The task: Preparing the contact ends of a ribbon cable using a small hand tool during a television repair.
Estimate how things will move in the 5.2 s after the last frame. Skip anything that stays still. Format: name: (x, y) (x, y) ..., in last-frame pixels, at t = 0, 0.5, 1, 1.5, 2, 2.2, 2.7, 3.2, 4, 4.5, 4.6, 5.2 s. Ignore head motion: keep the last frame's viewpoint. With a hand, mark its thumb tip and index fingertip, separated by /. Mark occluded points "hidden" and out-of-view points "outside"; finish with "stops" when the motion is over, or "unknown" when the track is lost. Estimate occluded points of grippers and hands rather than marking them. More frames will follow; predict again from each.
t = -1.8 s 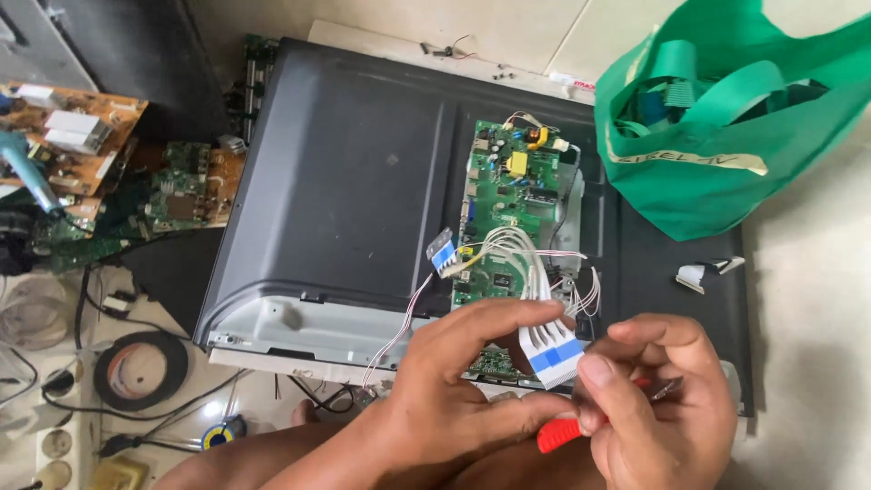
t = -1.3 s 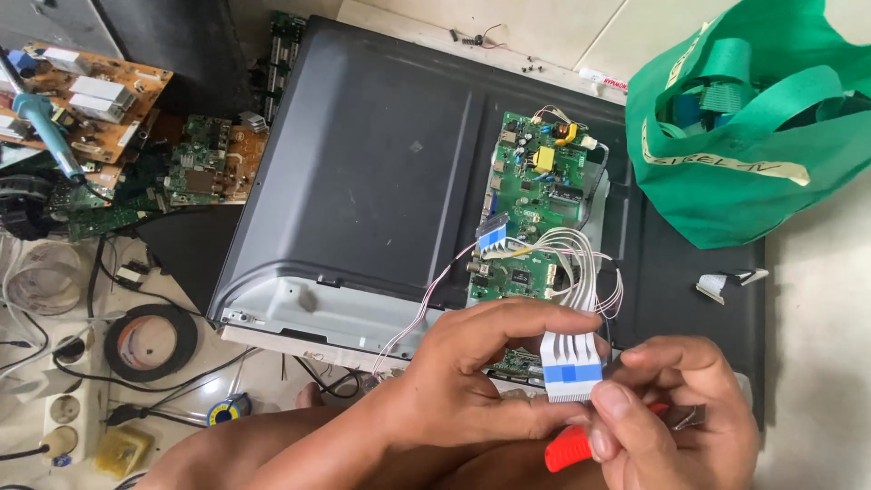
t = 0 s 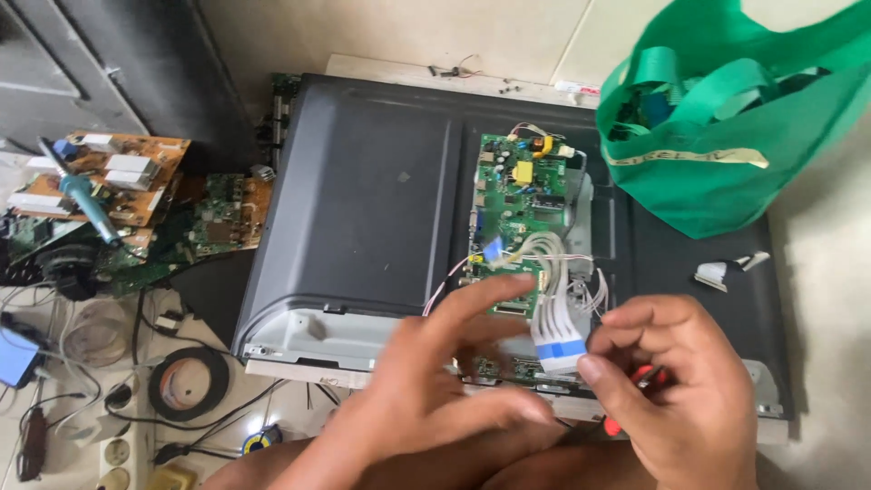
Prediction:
white ribbon cable with blue ends: (553, 299) (537, 417) (522, 339) (516, 335) (519, 334) (521, 336) (523, 338) (524, 340) (525, 341) (528, 343) stops
red utility knife: (637, 395) (621, 415) (641, 367) (630, 387) (609, 381) (607, 381) (601, 380) (602, 379) (613, 378) (599, 376) (604, 377) (607, 382)
left hand: (537, 424)/(524, 284) (556, 426)/(539, 417) (535, 351)/(534, 340) (539, 343)/(539, 324) (535, 343)/(543, 311) (536, 344)/(544, 312) (538, 348)/(548, 314) (538, 349)/(550, 315) (539, 349)/(550, 313) (544, 351)/(555, 317) stops
right hand: (584, 362)/(611, 324) (564, 420)/(566, 388) (601, 353)/(613, 338) (580, 343)/(595, 349) (570, 341)/(575, 344) (566, 340)/(567, 340) (561, 341)/(569, 341) (563, 347)/(569, 341) (569, 341)/(579, 338) (566, 346)/(575, 340) (572, 348)/(580, 345) (570, 349)/(582, 352)

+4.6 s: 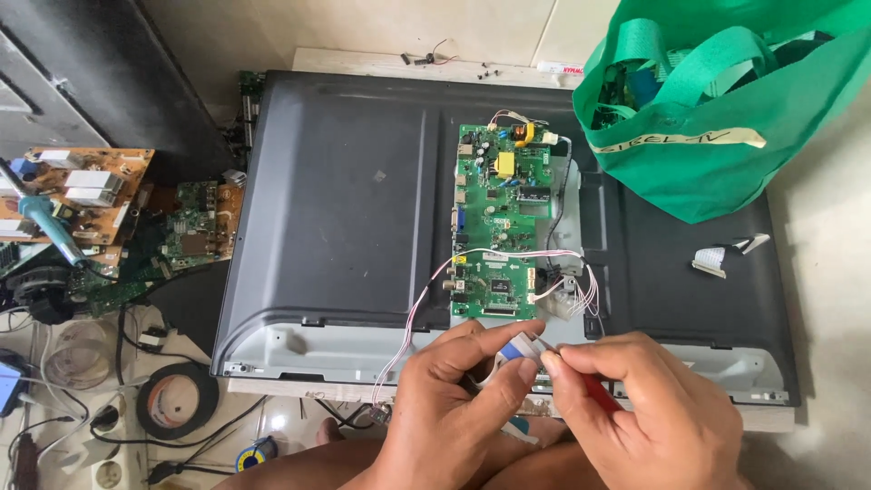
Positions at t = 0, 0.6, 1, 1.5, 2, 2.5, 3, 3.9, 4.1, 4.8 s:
white ribbon cable with blue ends: (513, 353) (515, 356) (519, 357) (515, 355) (519, 356) (519, 356) (520, 358) (549, 460) outside outside
red utility knife: (593, 388) (597, 393) (595, 389) (600, 389) (596, 388) (595, 386) (597, 393) outside (738, 483) outside
left hand: (527, 361)/(539, 322) (530, 366)/(543, 326) (532, 369)/(549, 331) (532, 366)/(542, 323) (532, 367)/(549, 329) (535, 366)/(548, 329) (537, 367)/(550, 329) (572, 483)/(585, 473) outside outside
right hand: (558, 356)/(567, 353) (556, 359)/(569, 361) (557, 359)/(563, 359) (560, 358)/(571, 357) (557, 359)/(567, 359) (560, 360)/(569, 360) (558, 362)/(567, 367) (802, 434)/(826, 434) (728, 479)/(748, 469) outside

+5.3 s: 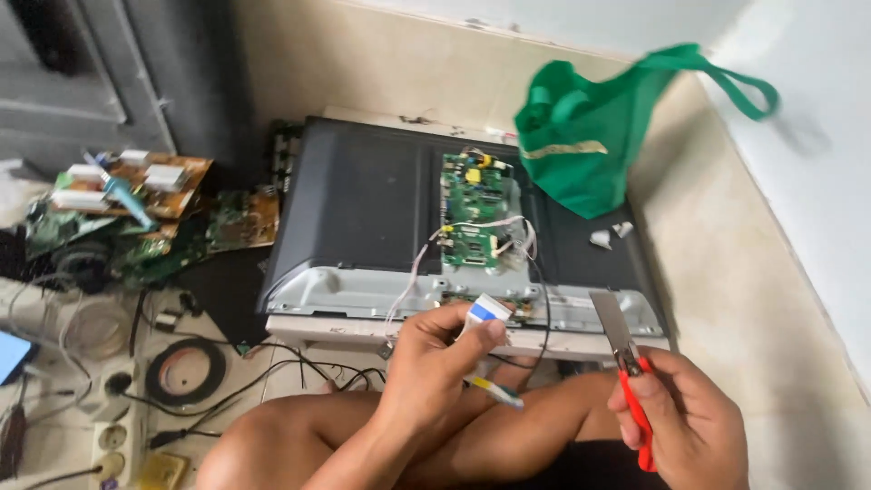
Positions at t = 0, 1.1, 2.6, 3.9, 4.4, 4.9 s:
white ribbon cable with blue ends: (482, 318) (438, 278) stops
red utility knife: (630, 378) hidden (487, 283) stops
left hand: (504, 325)/(500, 346) (451, 277)/(456, 276) (456, 282)/(464, 278) stops
right hand: (642, 373)/(620, 371) (471, 270)/(470, 267) (470, 274)/(473, 274) stops

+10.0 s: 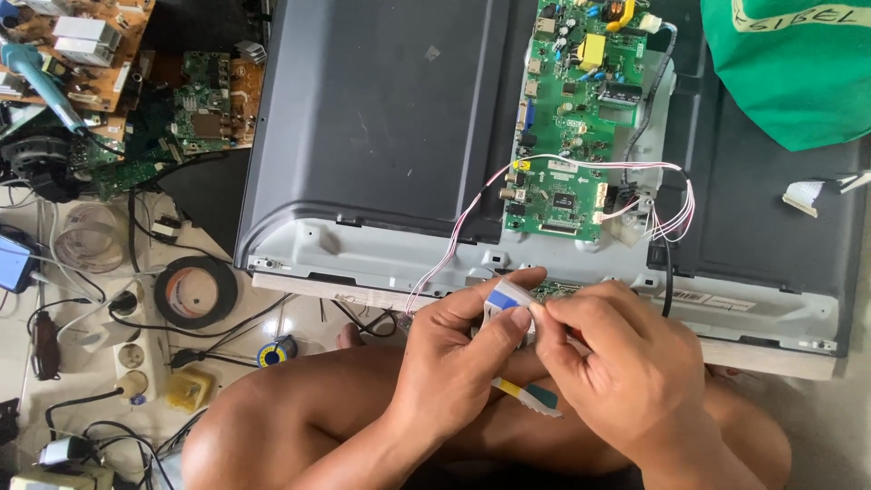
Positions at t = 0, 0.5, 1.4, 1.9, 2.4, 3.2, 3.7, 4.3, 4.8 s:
white ribbon cable with blue ends: (505, 301) (507, 302) (502, 346) (514, 344) (517, 341) (522, 339) (534, 331) (467, 280) (483, 293)
red utility knife: (574, 335) (580, 335) (623, 378) (613, 394) (620, 391) (614, 360) (606, 345) (720, 313) (783, 308)
left hand: (521, 312)/(542, 289) (526, 313)/(546, 289) (525, 349)/(552, 345) (528, 355)/(509, 376) (531, 349)/(514, 367) (545, 351)/(521, 359) (540, 343)/(530, 333) (473, 273)/(464, 275) (491, 278)/(480, 284)
right hand: (549, 307)/(556, 310) (549, 309)/(559, 315) (619, 333)/(600, 315) (576, 360)/(581, 337) (577, 357)/(582, 335) (588, 309)/(581, 322) (567, 309)/(565, 327) (751, 261)/(771, 272) (810, 261)/(807, 241)

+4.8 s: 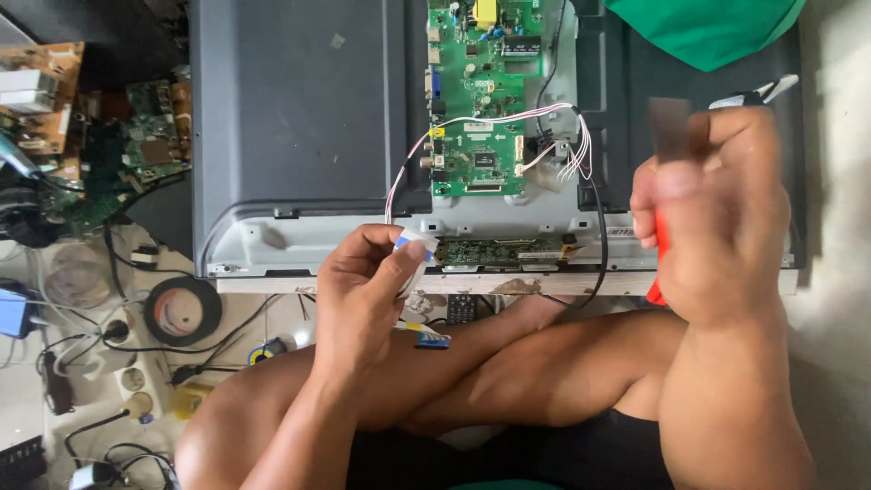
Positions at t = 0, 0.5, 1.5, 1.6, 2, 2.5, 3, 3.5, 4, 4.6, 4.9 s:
white ribbon cable with blue ends: (412, 259) (412, 246) (430, 254) (430, 254) (428, 257) (437, 257) (449, 265) (454, 268) (453, 269) stops
red utility knife: (664, 218) (593, 244) (549, 210) (553, 201) (552, 194) (495, 269) (502, 282) (499, 276) (500, 278) (510, 282) (507, 281)
left hand: (417, 243)/(410, 251) (412, 234)/(408, 242) (434, 244)/(440, 237) (435, 244)/(438, 235) (431, 245)/(437, 238) (443, 253)/(447, 238) (450, 263)/(453, 241) (454, 268)/(459, 246) (455, 272)/(464, 256) stops
right hand: (670, 166)/(681, 150) (589, 179)/(608, 179) (545, 201)/(563, 211) (550, 195)/(574, 202) (556, 191)/(575, 202) (475, 257)/(485, 253) (477, 256)/(478, 261) (480, 251)/(482, 261) (485, 256)/(485, 264) (488, 259)/(488, 266) (492, 259)/(490, 268)

